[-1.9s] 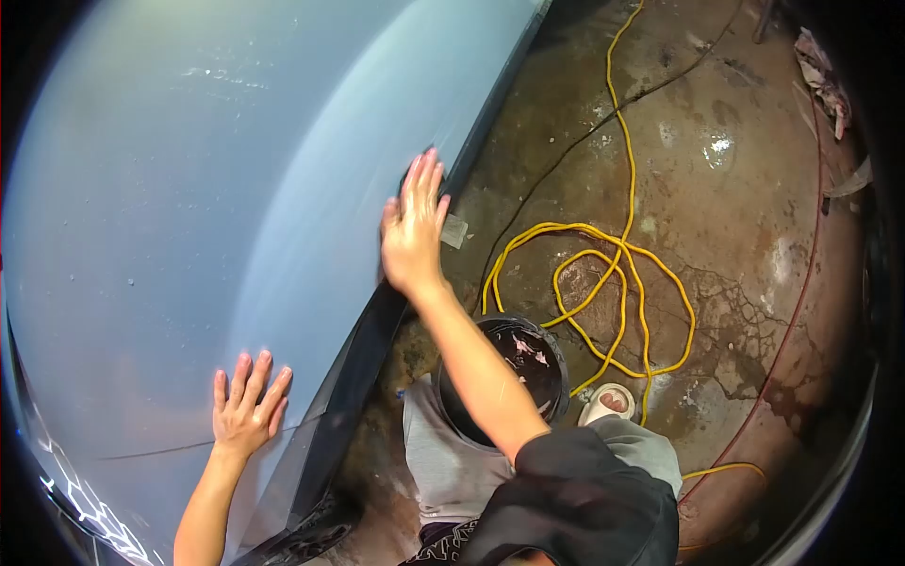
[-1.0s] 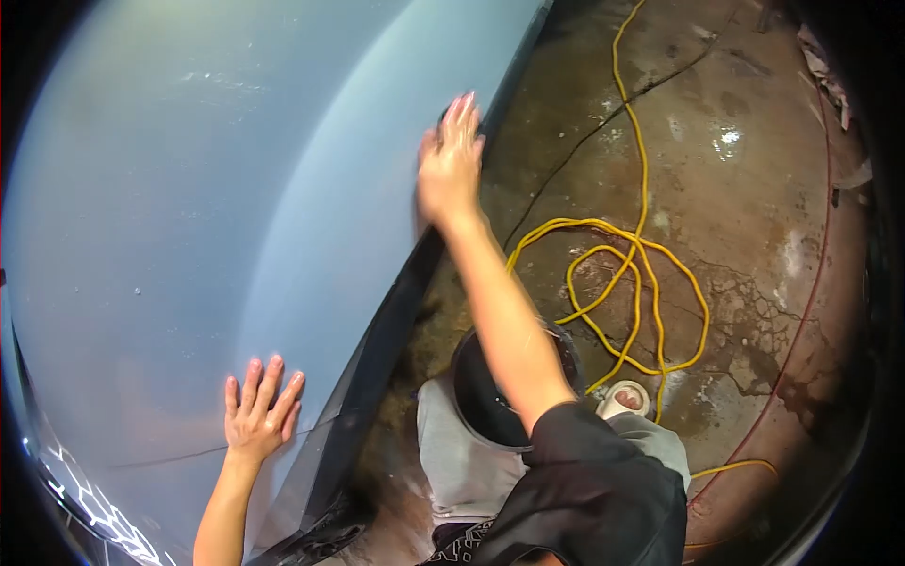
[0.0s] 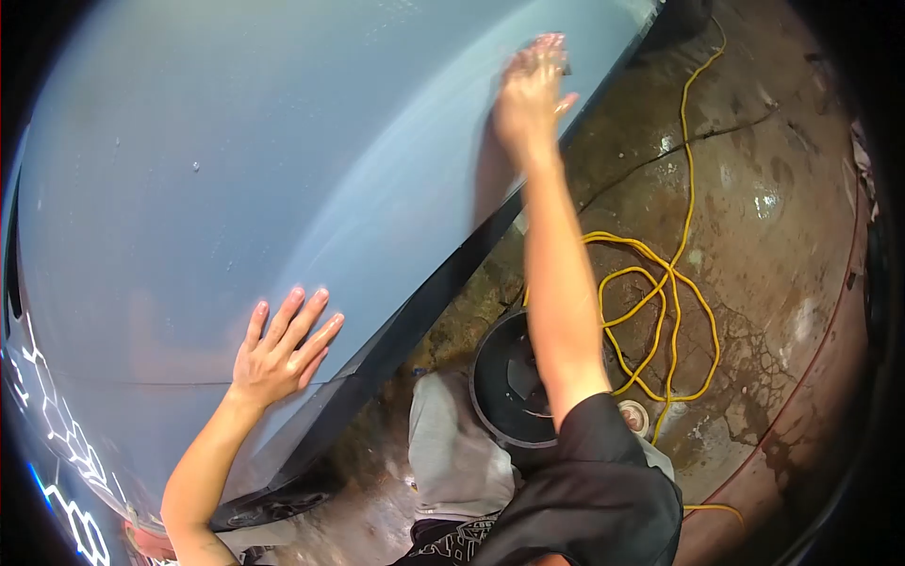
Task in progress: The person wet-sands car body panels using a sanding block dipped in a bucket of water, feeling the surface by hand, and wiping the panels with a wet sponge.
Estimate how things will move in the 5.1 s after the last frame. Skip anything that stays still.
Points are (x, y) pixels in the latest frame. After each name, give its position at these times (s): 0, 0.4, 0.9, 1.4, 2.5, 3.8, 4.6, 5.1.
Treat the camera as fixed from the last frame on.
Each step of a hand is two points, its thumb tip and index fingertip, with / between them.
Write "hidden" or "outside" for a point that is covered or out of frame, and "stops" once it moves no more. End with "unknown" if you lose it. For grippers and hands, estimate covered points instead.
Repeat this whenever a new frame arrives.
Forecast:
black and yellow sanding block: (543, 64) (383, 256) (348, 257) (402, 235) (587, 57) (609, 5) (498, 88) (467, 128)
left hand: (321, 345)/(338, 314) (319, 342)/(325, 304) (263, 359)/(254, 311) (291, 356)/(274, 306) (398, 267)/(426, 220) (409, 236)/(440, 207) (403, 245)/(432, 213) (407, 229)/(428, 206)
right hand: (503, 65)/(529, 40) (364, 290)/(384, 230) (326, 312)/(321, 257) (371, 275)/(388, 224) (586, 40)/(601, 39) outside (456, 134)/(476, 63) (431, 180)/(448, 109)

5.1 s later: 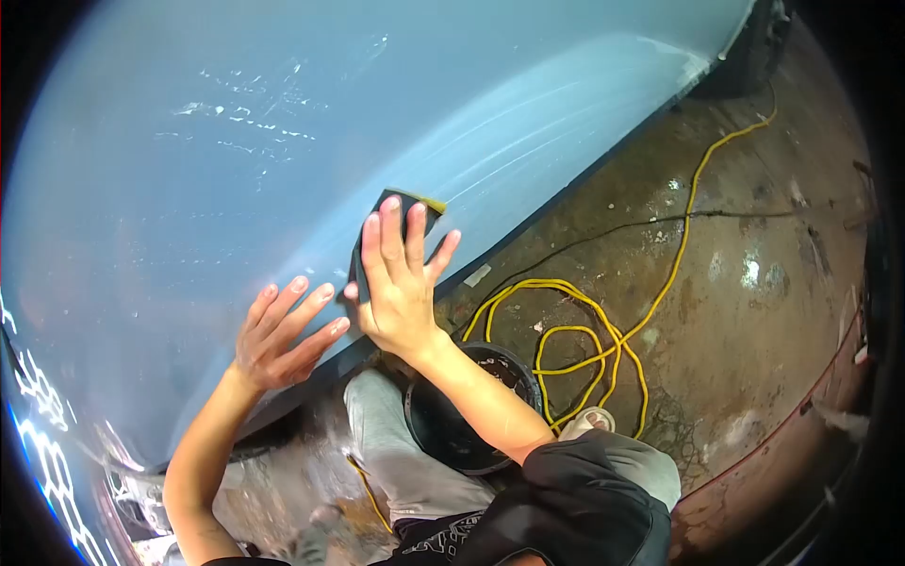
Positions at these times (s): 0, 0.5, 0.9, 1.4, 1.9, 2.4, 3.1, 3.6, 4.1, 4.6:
black and yellow sanding block: (397, 231) (363, 252) (396, 221) (429, 276) (429, 279) (381, 264) (415, 216) (339, 314) (336, 375) (435, 363)
left hand: (322, 332)/(341, 320) (326, 376)/(327, 328) (328, 384)/(320, 322) (338, 387)/(330, 326) (334, 390)/(330, 321) (330, 376)/(330, 318) (195, 428)/(170, 405) (114, 353)/(75, 350) (111, 330)/(77, 320) (104, 318)/(76, 297)
right hand: (353, 279)/(373, 216) (326, 287)/(348, 233) (344, 262)/(386, 207) (388, 294)/(440, 259) (390, 294)/(442, 255) (351, 278)/(394, 234) (369, 249)/(401, 198) (317, 345)/(317, 310) (327, 427)/(329, 370) (415, 376)/(437, 341)

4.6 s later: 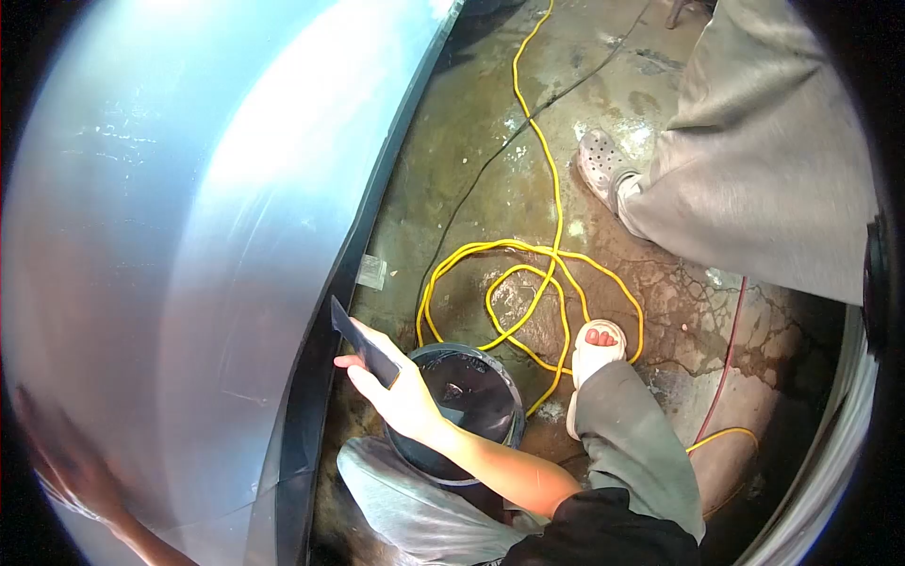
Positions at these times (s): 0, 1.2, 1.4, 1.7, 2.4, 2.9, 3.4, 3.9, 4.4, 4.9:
black and yellow sanding block: (363, 344) (316, 341) (381, 210) (365, 249) (435, 143) (483, 116) (451, 162) (462, 181) (430, 193) (434, 213)
right hand: (351, 368)/(352, 322) (318, 326)/(330, 275) (378, 185)/(392, 151) (361, 226)/(376, 182) (458, 127)/(438, 126) (505, 104)/(486, 117) (465, 148)/(449, 161) (468, 169)/(457, 177) (432, 185)/(424, 193) (440, 202)/(433, 212)

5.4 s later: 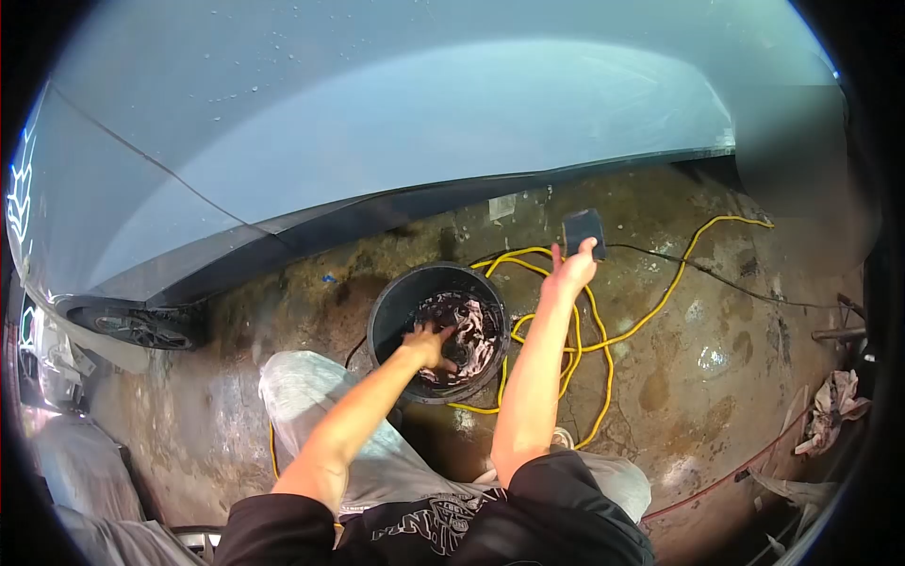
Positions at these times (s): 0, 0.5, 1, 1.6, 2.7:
black and yellow sanding block: (584, 235) (482, 245) (456, 254) (651, 190) (694, 235)
dark wet cloth: hidden (423, 308) (413, 299) (477, 92) (509, 131)
left hand: (452, 371)/(450, 327) (389, 290)/(411, 281) (365, 294)/(382, 287) (483, 100)/(494, 60) (505, 162)/(530, 153)
right hand: (595, 236)/(582, 233) (509, 241)/(475, 243) (476, 252)/(436, 255) (665, 205)/(644, 188) (709, 246)/(692, 232)

